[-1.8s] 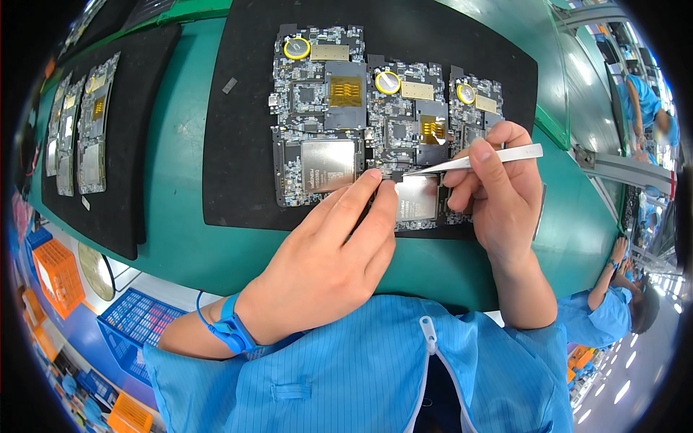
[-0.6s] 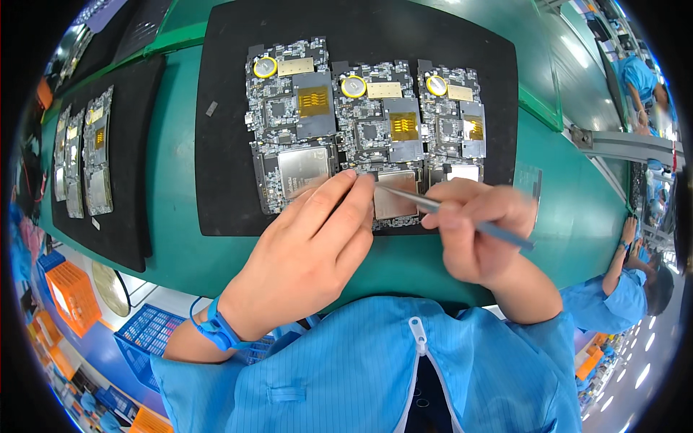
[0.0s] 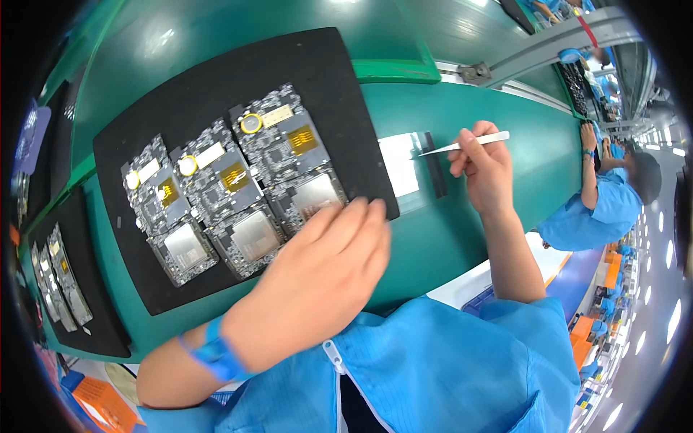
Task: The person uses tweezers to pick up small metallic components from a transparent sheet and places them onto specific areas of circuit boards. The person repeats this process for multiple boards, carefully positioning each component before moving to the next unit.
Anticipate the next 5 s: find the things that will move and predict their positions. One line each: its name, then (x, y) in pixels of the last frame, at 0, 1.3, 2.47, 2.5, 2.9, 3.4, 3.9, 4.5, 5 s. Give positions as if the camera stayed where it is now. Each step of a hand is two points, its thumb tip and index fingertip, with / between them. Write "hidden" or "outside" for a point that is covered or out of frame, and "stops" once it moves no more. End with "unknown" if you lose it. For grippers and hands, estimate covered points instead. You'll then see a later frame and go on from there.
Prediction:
metal tweezers: (466, 144) (405, 166) (213, 223) (214, 222) (215, 221) (219, 217) (215, 230) (203, 270) (211, 242)
small dark square pad: hidden (326, 185) (153, 248) stops
left hand: (363, 271)/(378, 227) (329, 302)/(305, 246) (235, 297)/(202, 263) (235, 297)/(203, 263) (235, 301)/(202, 265) (253, 299)/(204, 257) (248, 295)/(202, 262) (231, 291)/(202, 263) (233, 289)/(196, 256)
right hand: (469, 130)/(473, 133) (411, 151)/(418, 153) (197, 218)/(217, 209) (197, 218)/(218, 209) (196, 219)/(218, 209) (203, 217)/(222, 204) (194, 236)/(211, 226) (193, 267)/(181, 263) (190, 244)/(205, 233)

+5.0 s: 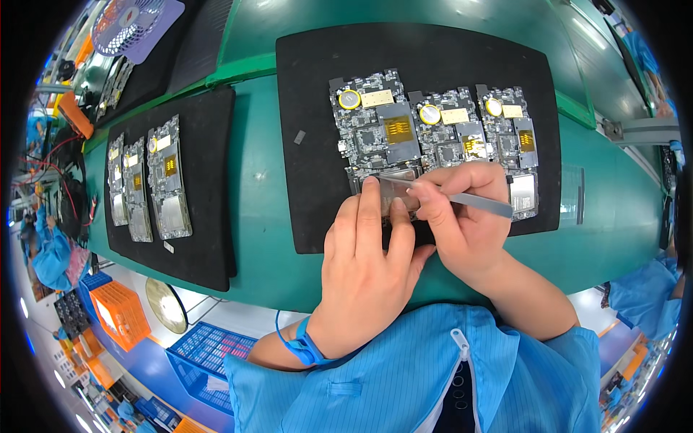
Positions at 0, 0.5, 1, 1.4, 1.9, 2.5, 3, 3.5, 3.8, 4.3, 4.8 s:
metal tweezers: (446, 196) (544, 199) (590, 126) (262, 89) hidden hidden (593, 176) (619, 201) (604, 193) (604, 190) (584, 159)
black foam tray with three circuit boards: (424, 136) (424, 136) (430, 131) (174, 184) (166, 167) (163, 184) stops
black foam tray with three circuit boards: hidden hidden outside outside outside outside (492, 110) (452, 135) stops
small dark square pad: hidden hidden hidden hidden hidden hidden hidden hidden (575, 189) (573, 189) (545, 152)
left hand: (412, 248)/(399, 203) (379, 268)/(354, 218) (300, 255)/(287, 214) (97, 247)/(93, 234) (167, 208)/(128, 199) unknown
right hand: (417, 190)/(439, 185) (557, 180)/(567, 167) (568, 123)/(567, 129) (245, 137)/(272, 134) (563, 37)/(571, 40) (545, 41)/(556, 55) (575, 189)/(570, 159) (635, 188)/(611, 186) (605, 180)/(600, 188) (601, 178)/(601, 186) (592, 143)/(589, 151)

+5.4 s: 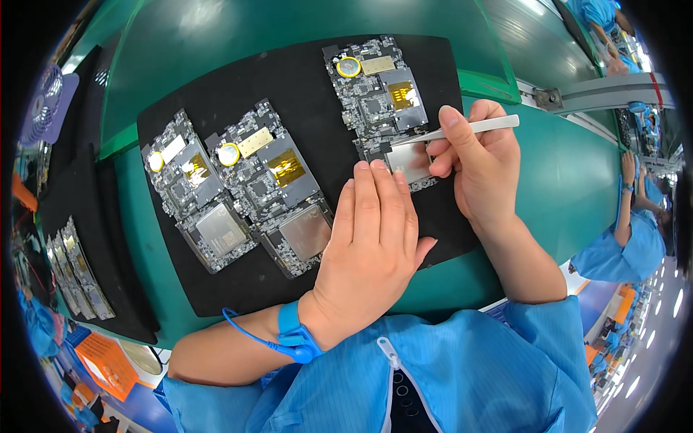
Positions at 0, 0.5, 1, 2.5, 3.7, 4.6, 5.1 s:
metal tweezers: (457, 131) (458, 129) (463, 159) (539, 189) (351, 176) (356, 245) (354, 258)
small dark square pad: hidden hidden hidden (497, 186) (292, 219) (276, 229) (281, 227)
right hand: (453, 109)/(467, 117) (451, 110)/(466, 116) (432, 153)/(468, 148) (540, 176)/(545, 183) (330, 162)/(357, 152) (322, 241)/(355, 248) (313, 243)/(337, 255)

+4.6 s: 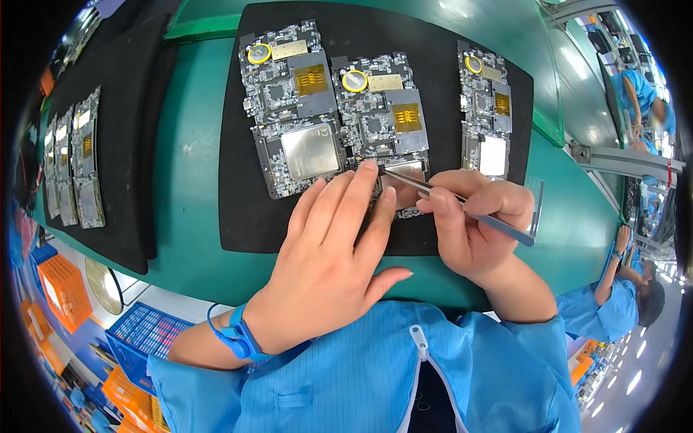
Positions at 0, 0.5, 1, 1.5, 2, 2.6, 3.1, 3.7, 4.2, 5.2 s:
metal tweezers: (459, 206) (445, 220) (567, 209) (559, 228) (566, 214) (381, 113) (377, 112) (380, 114) (378, 126) (542, 214)
small dark square pad: hidden hidden hidden (525, 216) (528, 200) (295, 139) (295, 137) (295, 135) (290, 136) (290, 136)
left hand: (394, 274)/(390, 200) (397, 265)/(385, 203) (471, 287)/(497, 243) (512, 263)/(529, 226) (488, 292)/(515, 249) (335, 231)/(311, 169) unknown
right hand: (428, 194)/(455, 209) (405, 197)/(432, 213) (574, 200)/(574, 206) (562, 216)/(565, 224) (573, 204)/(575, 212) (353, 94)/(387, 97) (350, 93)/(384, 98) (347, 95)/(379, 105) (337, 115)/(371, 117) (565, 172)/(552, 169)

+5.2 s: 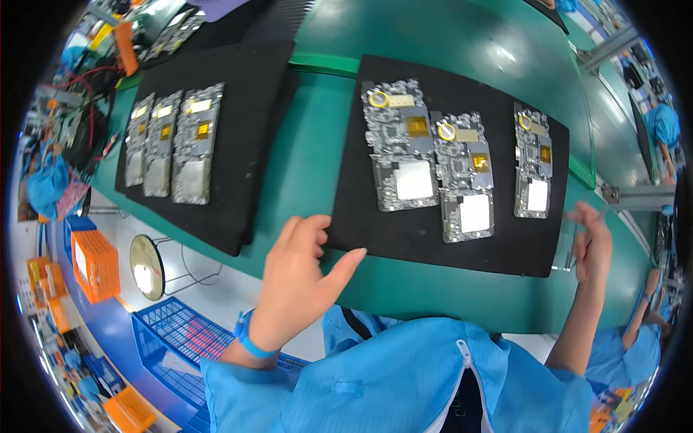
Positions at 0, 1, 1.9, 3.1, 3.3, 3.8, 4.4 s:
metal tweezers: (574, 247) (257, 124) (264, 62) (483, 110) (562, 216) (597, 261) (589, 256)
black foam tray with three circuit boards: (457, 165) (187, 129) (183, 135) (237, 122) stops
black foam tray with three circuit boards: hidden outside outside outside outside (493, 105) (464, 181)
left hand: (356, 251)/(325, 223) (106, 178)/(105, 182) (150, 200)/(137, 199) (428, 109)/(447, 85) (471, 112)/(489, 100) (473, 149)/(487, 140) (542, 292)/(565, 265)
right hand: (593, 209)/(583, 207) (237, 151)/(276, 122) (252, 88)/(276, 55) (497, 108)/(502, 107) (576, 209)/(566, 198) (599, 249)/(590, 254) (584, 247)/(583, 254)

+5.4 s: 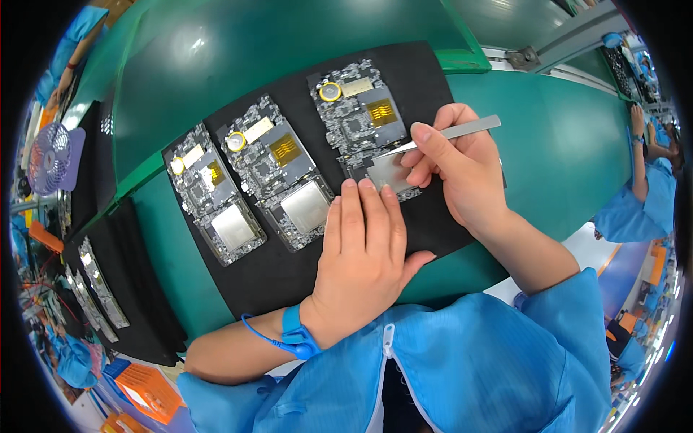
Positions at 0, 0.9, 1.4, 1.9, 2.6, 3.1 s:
metal tweezers: (439, 136) (439, 144) (440, 159) (431, 190) (541, 174) (546, 174)
left hand: (417, 255)/(387, 195) (418, 252)/(389, 199) (418, 269)/(387, 204) (419, 263)/(385, 201) (486, 249)/(493, 193) (488, 253)/(493, 193)
right hand: (422, 126)/(433, 128) (422, 133)/(436, 133) (414, 156)/(435, 145) (395, 179)/(417, 171) (533, 163)/(538, 166) (545, 162)/(550, 165)

